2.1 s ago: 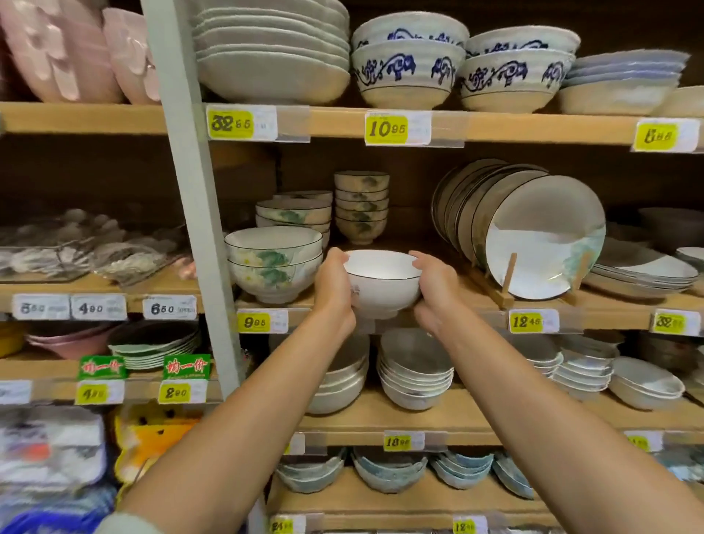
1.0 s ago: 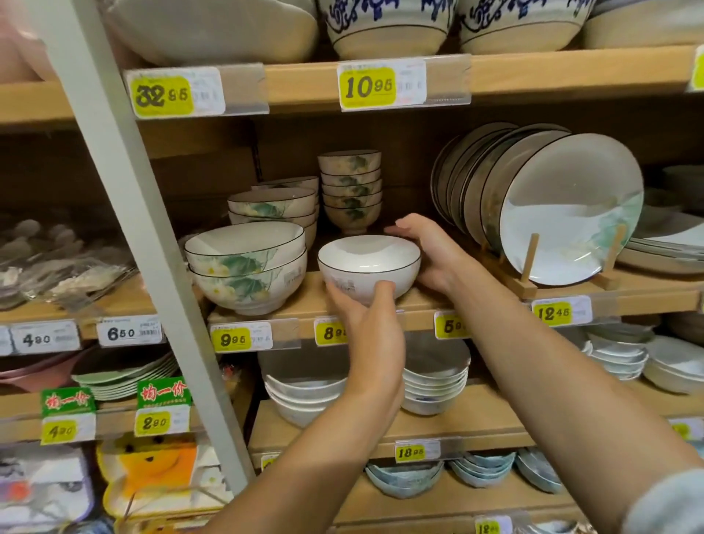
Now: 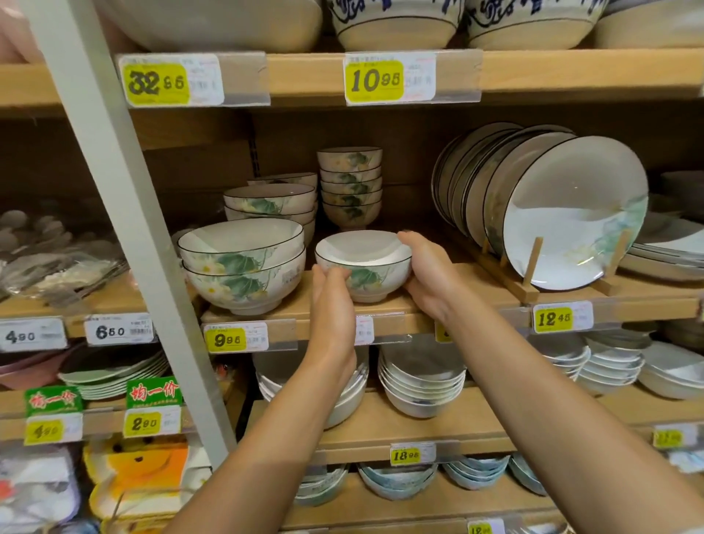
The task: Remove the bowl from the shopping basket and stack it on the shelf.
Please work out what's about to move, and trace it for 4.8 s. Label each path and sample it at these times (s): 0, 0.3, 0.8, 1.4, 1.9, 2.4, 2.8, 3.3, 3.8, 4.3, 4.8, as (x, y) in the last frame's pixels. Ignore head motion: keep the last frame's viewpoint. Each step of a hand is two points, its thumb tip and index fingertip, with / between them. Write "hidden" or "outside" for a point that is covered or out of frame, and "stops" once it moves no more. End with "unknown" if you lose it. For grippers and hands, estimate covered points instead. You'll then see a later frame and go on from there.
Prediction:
white bowl with green floral print: (364, 265) (362, 266) (362, 248) (354, 226) (353, 224) (363, 227) (363, 227) hidden hidden hidden hidden
left hand: (347, 272)/(342, 256) (344, 279)/(344, 256) (362, 248)/(341, 244) (357, 229)/(357, 235) (358, 224)/(350, 234) (352, 230)/(356, 220) (290, 342)/(321, 324) outside outside outside outside
right hand: (393, 238)/(388, 237) (401, 247)/(407, 241) (383, 245)/(391, 236) (375, 226)/(376, 224) (377, 222)/(374, 219) (407, 212)/(406, 212) (384, 290)/(371, 282) outside outside outside outside

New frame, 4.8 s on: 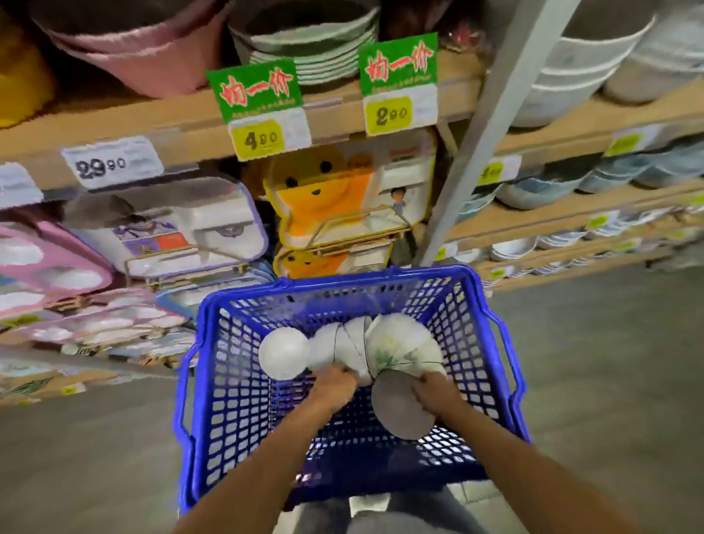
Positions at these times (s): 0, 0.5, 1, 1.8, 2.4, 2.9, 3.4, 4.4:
white bowl with green floral print: (401, 404) (401, 404) (402, 406) (371, 391) (372, 323) (372, 410) hidden outside
left hand: (356, 376)/(359, 384) (380, 410)/(373, 406) (375, 414)/(385, 407) (338, 416)/(351, 395) (310, 333)/(331, 314) (232, 338)/(276, 292) unknown
right hand: (414, 387)/(414, 393) (419, 404)/(423, 396) (419, 407)/(423, 407) (412, 370)/(413, 349) (438, 297)/(414, 260) (576, 384)/(462, 331) unknown

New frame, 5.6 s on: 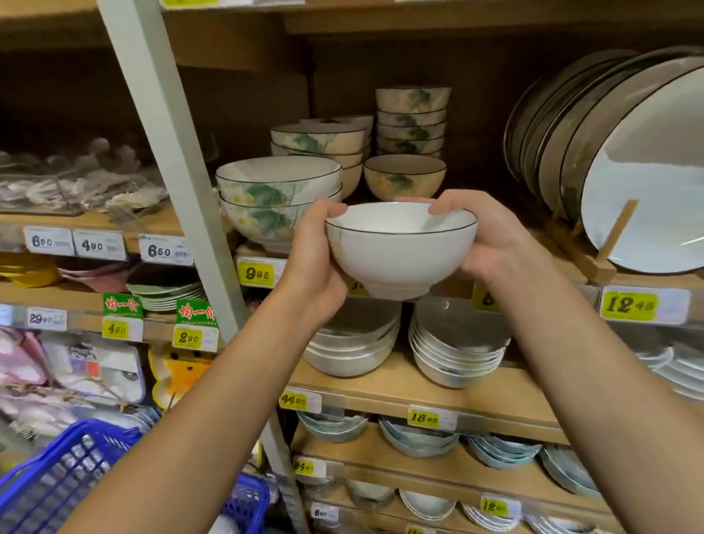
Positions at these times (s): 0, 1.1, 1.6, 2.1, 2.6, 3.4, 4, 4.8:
white bowl with green floral print: (400, 248) (427, 212) (424, 203) (439, 194) (407, 141) (411, 140) (416, 154) (414, 159)
left hand: (346, 211)/(368, 212) (374, 170)/(407, 171) (374, 164)/(395, 167) (408, 172)/(419, 172) (399, 144)/(374, 140) (399, 155)/(392, 131) (404, 170)/(399, 153) (390, 161)/(387, 159)
right hand: (427, 217)/(400, 205) (452, 194)/(410, 172) (492, 164)/(474, 166) (482, 187)/(473, 167) (431, 122)/(421, 122) (420, 154)/(428, 128) (422, 161)/(428, 141) (416, 170)/(423, 152)

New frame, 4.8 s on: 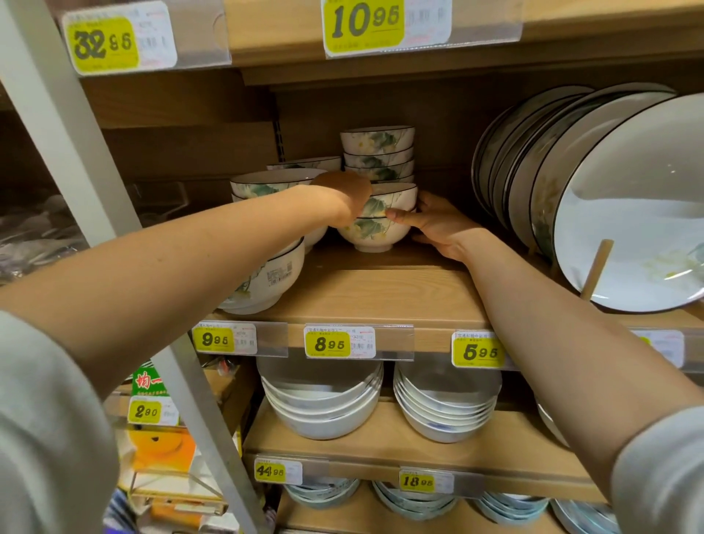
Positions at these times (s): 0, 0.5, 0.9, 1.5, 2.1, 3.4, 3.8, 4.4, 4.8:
left hand: (357, 205)/(354, 202) (357, 209)/(350, 197) (316, 345)/(306, 307) outside outside outside outside outside outside
right hand: (384, 213)/(391, 193) (389, 201)/(412, 188) (398, 271)/(401, 238) outside outside outside outside outside outside

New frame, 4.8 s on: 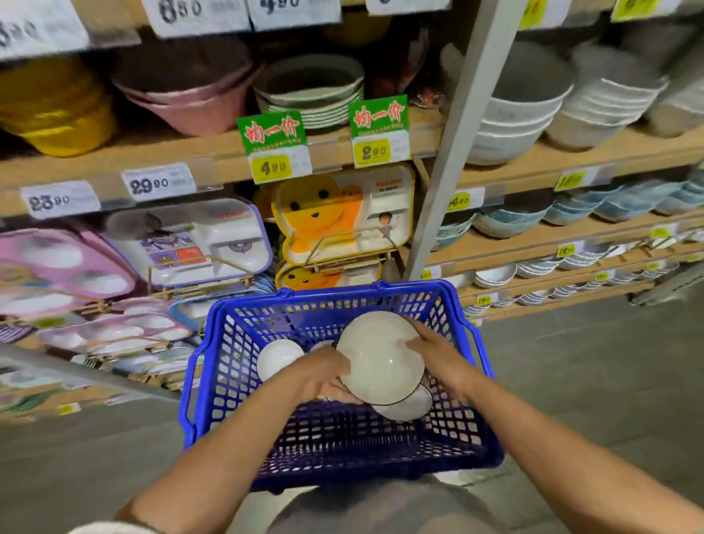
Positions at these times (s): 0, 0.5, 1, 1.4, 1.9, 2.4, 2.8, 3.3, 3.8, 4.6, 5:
white bowl with green floral print: (380, 358) (370, 273) (393, 238) (604, 276) outside outside outside outside outside outside outside
left hand: (350, 374)/(358, 365) (335, 261)/(343, 240) (329, 203)/(353, 187) (518, 214)/(553, 203) outside outside outside outside outside outside outside
right hand: (409, 345)/(392, 321) (409, 255)/(389, 226) (468, 190)/(429, 173) outside/(636, 195) outside outside outside outside outside outside outside

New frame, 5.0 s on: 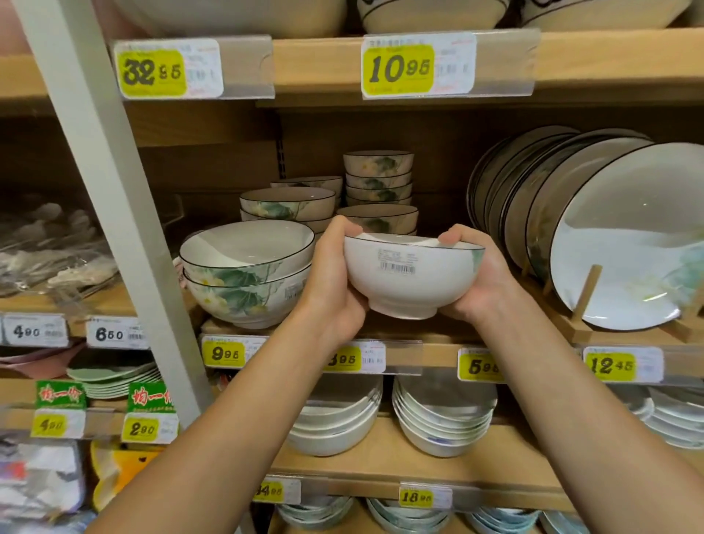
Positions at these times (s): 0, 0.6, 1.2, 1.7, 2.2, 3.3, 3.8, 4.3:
white bowl with green floral print: (411, 273) (433, 245) (406, 255) (406, 192) (386, 184) (381, 206) (383, 206) (398, 201)
left hand: (364, 235)/(380, 245) (379, 219)/(394, 213) (357, 225)/(365, 227) (369, 148)/(381, 160) (393, 184)/(373, 158) (395, 221)/(365, 198) (387, 222)/(349, 191) (386, 214)/(363, 206)
right hand: (436, 247)/(397, 245) (477, 216)/(455, 212) (450, 209)/(418, 221) (465, 147)/(434, 153) (432, 156)/(408, 163) (423, 190)/(401, 196) (422, 186)/(402, 197) (447, 201)/(436, 200)

